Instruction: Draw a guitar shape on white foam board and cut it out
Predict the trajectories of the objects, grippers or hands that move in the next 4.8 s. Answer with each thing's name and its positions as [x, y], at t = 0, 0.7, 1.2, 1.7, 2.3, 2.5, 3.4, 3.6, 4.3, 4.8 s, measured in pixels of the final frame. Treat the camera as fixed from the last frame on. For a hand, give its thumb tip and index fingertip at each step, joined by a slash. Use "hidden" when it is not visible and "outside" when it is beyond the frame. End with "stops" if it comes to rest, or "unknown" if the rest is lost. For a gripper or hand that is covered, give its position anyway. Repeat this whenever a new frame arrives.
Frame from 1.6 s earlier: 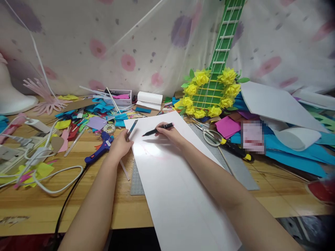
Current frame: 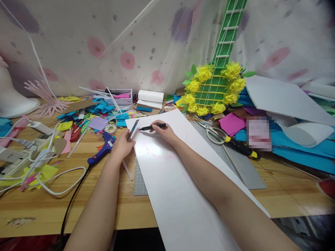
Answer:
black marker with pink tip: [153, 127] [153, 127] [156, 124] [154, 127] [156, 130] [153, 129] [156, 131] [157, 134] [161, 136] [166, 130]
right hand: [152, 125]/[151, 126] [151, 126]/[150, 125] [155, 123]/[154, 122] [154, 124]/[153, 125] [155, 127]/[154, 129] [152, 127]/[151, 128] [156, 129]/[154, 131] [157, 130]/[156, 133] [160, 131]/[160, 134] [166, 122]/[165, 127]

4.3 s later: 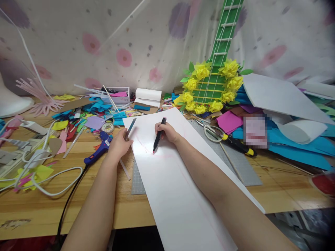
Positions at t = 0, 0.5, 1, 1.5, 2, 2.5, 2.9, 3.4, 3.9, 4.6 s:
white foam board: [178, 176] [177, 178] [186, 175] [185, 174] [189, 171] [212, 174] [199, 174] [201, 176] [196, 156] [193, 154]
black marker with pink tip: [159, 135] [164, 128] [207, 126] [199, 130] [199, 108] [188, 117] [180, 121] [159, 136] [168, 130] [160, 131]
left hand: [131, 140]/[127, 129] [131, 140]/[127, 129] [134, 141]/[131, 130] [133, 141]/[132, 132] [129, 135]/[129, 131] [132, 133]/[132, 133] [134, 139]/[135, 137] [137, 144]/[136, 142] [135, 139]/[130, 138] [135, 142]/[129, 143]
right hand: [158, 129]/[157, 133] [164, 121]/[163, 125] [201, 125]/[199, 120] [200, 135]/[196, 123] [198, 120]/[195, 105] [194, 122]/[179, 114] [180, 126]/[174, 117] [159, 131]/[154, 131] [170, 127]/[163, 125] [160, 127]/[156, 126]

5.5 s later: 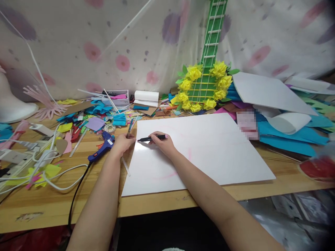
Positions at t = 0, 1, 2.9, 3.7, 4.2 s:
black marker with pink tip: [152, 138] [159, 133] [177, 127] [175, 121] [177, 121]
right hand: [152, 136]/[148, 139] [158, 130]/[156, 132] [178, 122]/[173, 127] [173, 116]/[172, 120] [174, 116]/[175, 121]

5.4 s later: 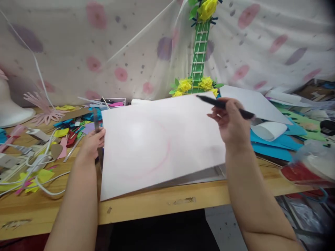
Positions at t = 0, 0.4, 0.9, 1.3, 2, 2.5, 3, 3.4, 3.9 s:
white foam board: [165, 139] [135, 59] [162, 89] [159, 113] [159, 119] [155, 130] stops
black marker with pink tip: [225, 106] [205, 118] [210, 121] [204, 132] [202, 135] [162, 123] [163, 127] stops
long metal ruler: [98, 132] [90, 143] [83, 145] [77, 141] [75, 150] stops
left hand: [108, 131]/[104, 130] [92, 129]/[86, 139] [87, 128]/[91, 133] [88, 136]/[80, 137] [123, 123]/[127, 128] [123, 133]/[127, 137] stops
right hand: [228, 101]/[219, 101] [193, 116]/[202, 109] [201, 117]/[207, 114] [196, 129]/[200, 127] [196, 131]/[199, 129] [161, 121]/[157, 120] [159, 125]/[159, 124] stops

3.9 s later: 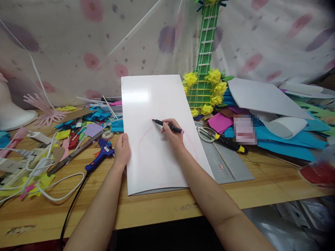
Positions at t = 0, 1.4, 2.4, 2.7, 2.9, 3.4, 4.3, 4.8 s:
black marker with pink tip: [168, 126] [166, 132] [168, 129] [168, 129] [167, 130] [167, 131] [180, 122] [187, 120]
right hand: [164, 123]/[163, 123] [162, 128]/[161, 131] [164, 126]/[162, 126] [164, 126]/[163, 126] [163, 128]/[161, 129] [163, 128]/[161, 130] [182, 118]/[176, 120] [184, 116]/[181, 116]

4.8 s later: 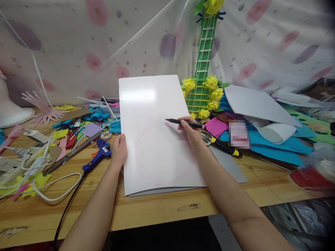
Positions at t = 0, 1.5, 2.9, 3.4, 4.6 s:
black marker with pink tip: [185, 123] [181, 122] [183, 123] [176, 122] [180, 123]
right hand: [182, 120]/[179, 120] [177, 119]/[176, 121] [178, 119]/[178, 122] [173, 120]/[171, 121] [176, 119]/[175, 121]

